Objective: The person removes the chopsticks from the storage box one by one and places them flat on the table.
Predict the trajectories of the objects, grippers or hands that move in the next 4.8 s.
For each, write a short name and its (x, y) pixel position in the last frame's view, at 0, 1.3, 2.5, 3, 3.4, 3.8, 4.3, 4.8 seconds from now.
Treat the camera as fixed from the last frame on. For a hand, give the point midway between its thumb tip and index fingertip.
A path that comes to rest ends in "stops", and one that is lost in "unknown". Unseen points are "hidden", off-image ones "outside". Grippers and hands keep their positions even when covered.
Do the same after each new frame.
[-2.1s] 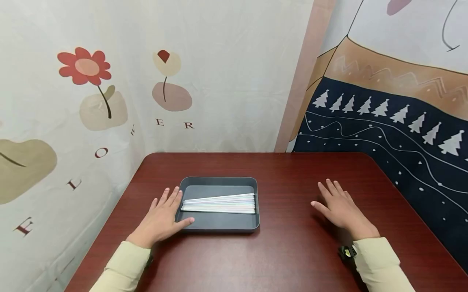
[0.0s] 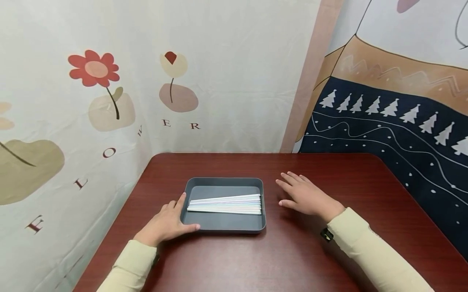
right hand: (272, 193) (236, 193) (224, 188) (223, 186) (219, 189) (218, 195) stops

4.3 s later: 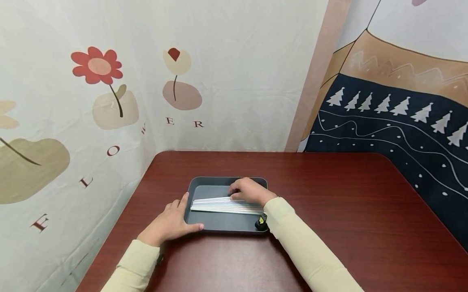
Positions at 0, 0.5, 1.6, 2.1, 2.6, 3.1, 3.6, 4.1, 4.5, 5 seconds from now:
pink chopstick: (228, 198) (229, 197) (230, 196) (230, 196) (230, 196) (231, 192) (230, 193) (230, 191) (237, 186) (263, 180)
right hand: (222, 197) (224, 195) (223, 196) (223, 196) (223, 197) (223, 193) (223, 193) (223, 191) (231, 186) (257, 180)

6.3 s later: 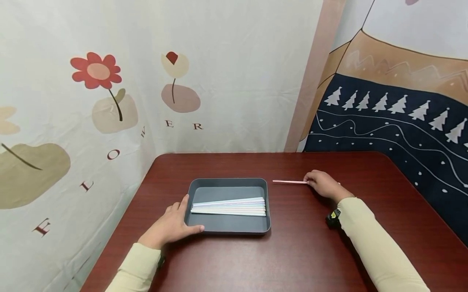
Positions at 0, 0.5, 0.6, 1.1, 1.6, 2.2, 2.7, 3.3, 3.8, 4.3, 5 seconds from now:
right hand: (301, 183) (300, 184) (300, 184) (299, 183) (284, 178) (249, 178) (230, 184) (221, 197) (222, 203) (223, 203) (224, 199)

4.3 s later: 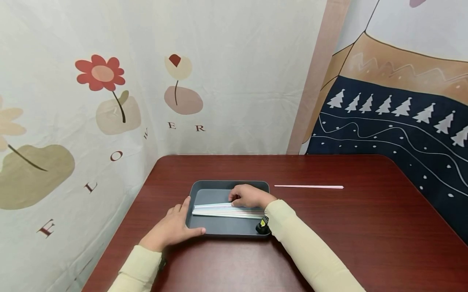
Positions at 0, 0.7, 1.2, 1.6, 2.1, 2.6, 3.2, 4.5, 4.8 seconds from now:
light blue chopstick: (230, 203) (230, 201) (231, 201) (231, 201) (231, 199) (231, 195) (239, 185) (302, 189) (308, 191)
right hand: (224, 205) (226, 201) (225, 202) (225, 201) (225, 200) (224, 195) (234, 185) (296, 189) (302, 192)

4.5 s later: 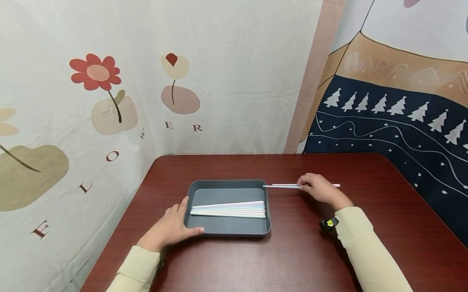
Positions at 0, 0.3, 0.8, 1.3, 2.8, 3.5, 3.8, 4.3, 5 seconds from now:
light blue chopstick: (300, 187) (306, 190) stops
right hand: (294, 188) (299, 190) (304, 192) (304, 192) (300, 188) (274, 183) (262, 181) (240, 185) (224, 195)

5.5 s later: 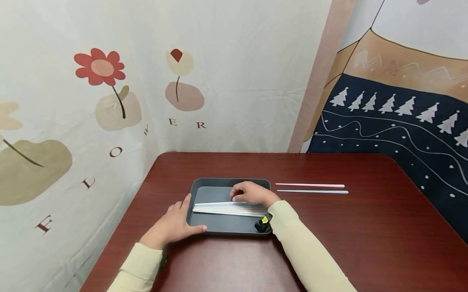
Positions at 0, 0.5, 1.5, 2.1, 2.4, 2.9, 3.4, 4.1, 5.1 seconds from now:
white chopstick: (231, 203) (231, 203) (232, 201) (232, 200) (233, 199) (232, 196) (234, 189) (260, 184) (312, 192)
right hand: (225, 200) (225, 202) (227, 201) (226, 201) (226, 201) (225, 197) (229, 189) (256, 184) (307, 193)

